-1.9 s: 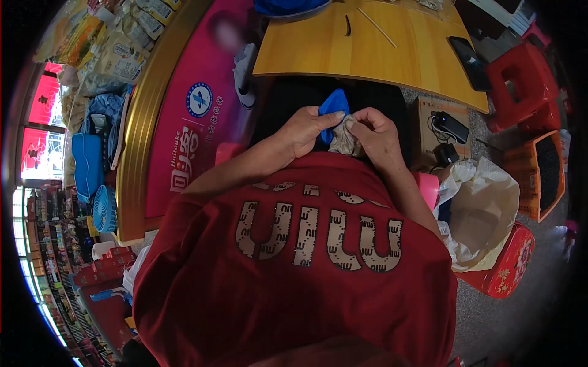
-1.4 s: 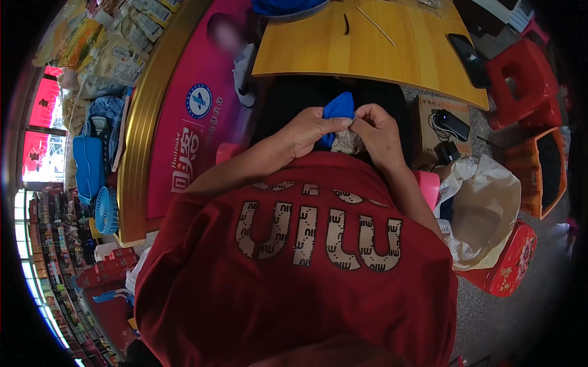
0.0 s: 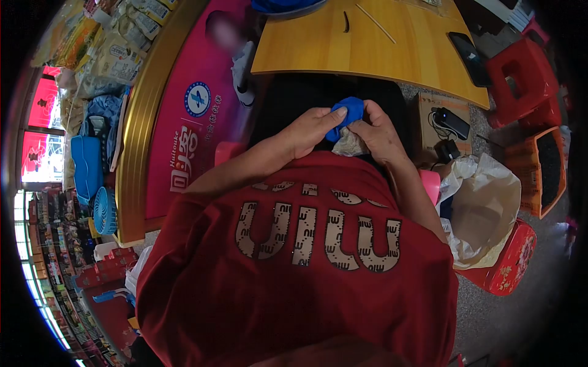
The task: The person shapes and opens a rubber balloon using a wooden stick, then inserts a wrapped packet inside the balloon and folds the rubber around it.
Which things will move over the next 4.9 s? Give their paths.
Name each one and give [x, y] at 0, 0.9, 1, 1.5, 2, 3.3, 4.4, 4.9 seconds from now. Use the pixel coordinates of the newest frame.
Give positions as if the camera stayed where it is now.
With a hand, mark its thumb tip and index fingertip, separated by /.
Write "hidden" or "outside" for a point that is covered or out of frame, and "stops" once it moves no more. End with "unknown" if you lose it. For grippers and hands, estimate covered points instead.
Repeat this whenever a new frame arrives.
blue rubber balloon: [347, 112] [352, 104] [345, 99] [349, 102] [340, 101] [341, 95] [348, 93] [351, 102]
beige wrapped packet: [349, 143] [352, 133] [349, 125] [345, 133] [350, 122] [339, 118] [336, 113] [339, 118]
left hand: [342, 107]/[350, 122] [349, 106]/[356, 118] [343, 101]/[351, 112] [345, 108]/[351, 116] [337, 100]/[346, 107] [347, 114]/[343, 104] [342, 113]/[339, 104] [345, 119]/[346, 113]
right hand: [353, 122]/[348, 109] [362, 111]/[355, 106] [363, 110]/[355, 105] [359, 117]/[360, 114] [363, 109]/[361, 112] [362, 112]/[363, 106] [361, 115]/[363, 108] [362, 113]/[360, 116]

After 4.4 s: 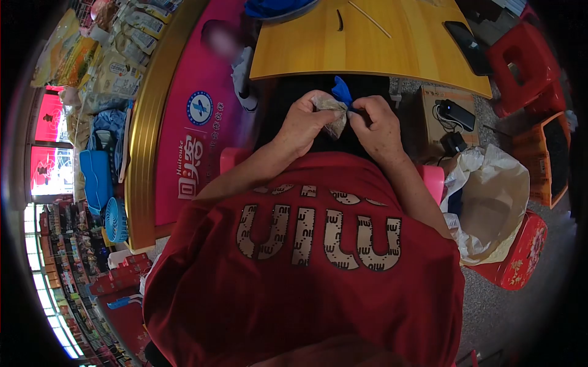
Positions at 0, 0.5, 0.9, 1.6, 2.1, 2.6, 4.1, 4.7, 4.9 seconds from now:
blue rubber balloon: [342, 93] [346, 102] [344, 103] [345, 99] [348, 99] [345, 95] [355, 98] [353, 107] [351, 109]
right hand: [357, 114]/[358, 107] [359, 112]/[357, 114] [354, 115]/[351, 118] [353, 115]/[350, 119] [350, 116]/[348, 121] [356, 111]/[354, 115] [354, 111]/[353, 117] [361, 105]/[357, 110] [361, 107]/[357, 111]

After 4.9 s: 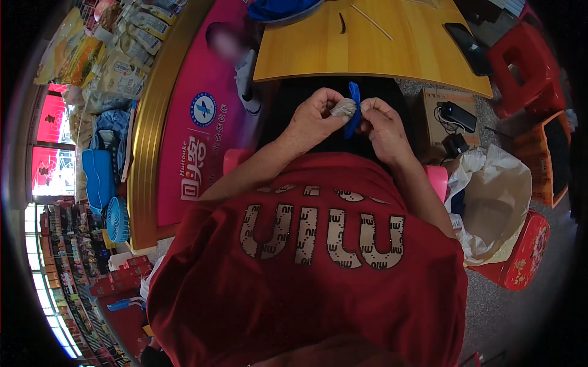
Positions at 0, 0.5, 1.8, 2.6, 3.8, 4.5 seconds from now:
left hand: [346, 117]/[346, 105] [347, 117]/[344, 113] [349, 118]/[348, 111] [348, 111]/[343, 89] [349, 107]/[343, 87] [347, 106]/[348, 97]

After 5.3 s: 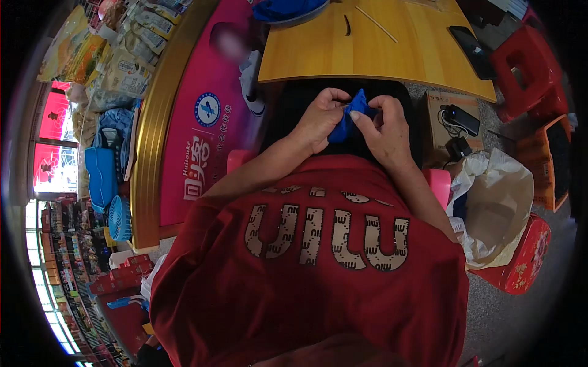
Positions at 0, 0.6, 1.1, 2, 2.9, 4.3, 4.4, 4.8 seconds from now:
blue rubber balloon: [351, 115] [346, 119] [345, 118] [355, 109] [306, 45] [361, 114] [358, 117] [356, 111]
left hand: [348, 109]/[349, 97] [350, 115]/[354, 100] [349, 108]/[351, 102] [347, 112]/[346, 105] [311, 47]/[310, 37] [362, 128]/[360, 116] [363, 134]/[363, 121] [363, 123]/[359, 114]
right hand: [361, 113]/[375, 106] [352, 129]/[356, 130] [371, 109]/[371, 108] [374, 109]/[371, 107] [385, 100]/[381, 103] [381, 105]/[377, 108] [375, 112]/[373, 112] [380, 107]/[373, 106]

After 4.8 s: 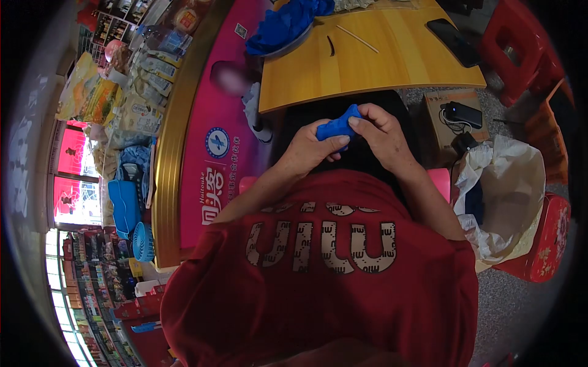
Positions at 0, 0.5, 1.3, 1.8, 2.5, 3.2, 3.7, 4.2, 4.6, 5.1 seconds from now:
blue rubber balloon: [337, 127] [337, 123] [341, 125] [345, 132] [312, 109] [335, 123] [332, 121] [301, 129] [374, 103] [478, 174]
left hand: [344, 136]/[343, 129] [340, 127]/[341, 128] [347, 137]/[344, 133] [348, 134]/[348, 137] [310, 108]/[311, 113] [334, 130]/[330, 120] [284, 110]/[309, 122] [279, 138]/[293, 126] [277, 132]/[291, 124] [348, 147]/[354, 149]
right hand: [356, 119]/[351, 119] [354, 119]/[349, 119] [352, 122]/[348, 118] [357, 115]/[354, 119] [360, 111]/[349, 115] [346, 131]/[345, 131] [345, 119]/[342, 121] [316, 134]/[317, 121] [370, 110]/[379, 102] [483, 171]/[483, 170]

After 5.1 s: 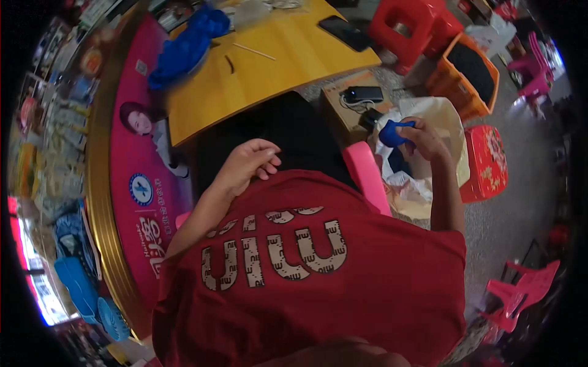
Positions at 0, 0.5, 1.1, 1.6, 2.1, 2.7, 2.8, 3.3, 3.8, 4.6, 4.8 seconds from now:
blue rubber balloon: hidden hidden hidden hidden [159, 68] [236, 94] [230, 102] [227, 127] [247, 130] stops
left hand: [271, 150]/[276, 150] [279, 133]/[282, 135] [172, 74]/[172, 75] [179, 68]/[174, 73] [152, 62]/[156, 64] [214, 90]/[226, 94] [215, 103]/[225, 108] [235, 158]/[231, 155] [243, 138]/[242, 135] [241, 144]/[240, 145] [242, 137]/[242, 139]
right hand: [398, 130]/[397, 129] [414, 151]/[415, 159] [262, 141]/[260, 135] [264, 126]/[264, 128] [262, 127]/[262, 129] [249, 91]/[249, 95] [243, 98]/[244, 104] [242, 139]/[255, 144] [252, 140]/[258, 143] stops

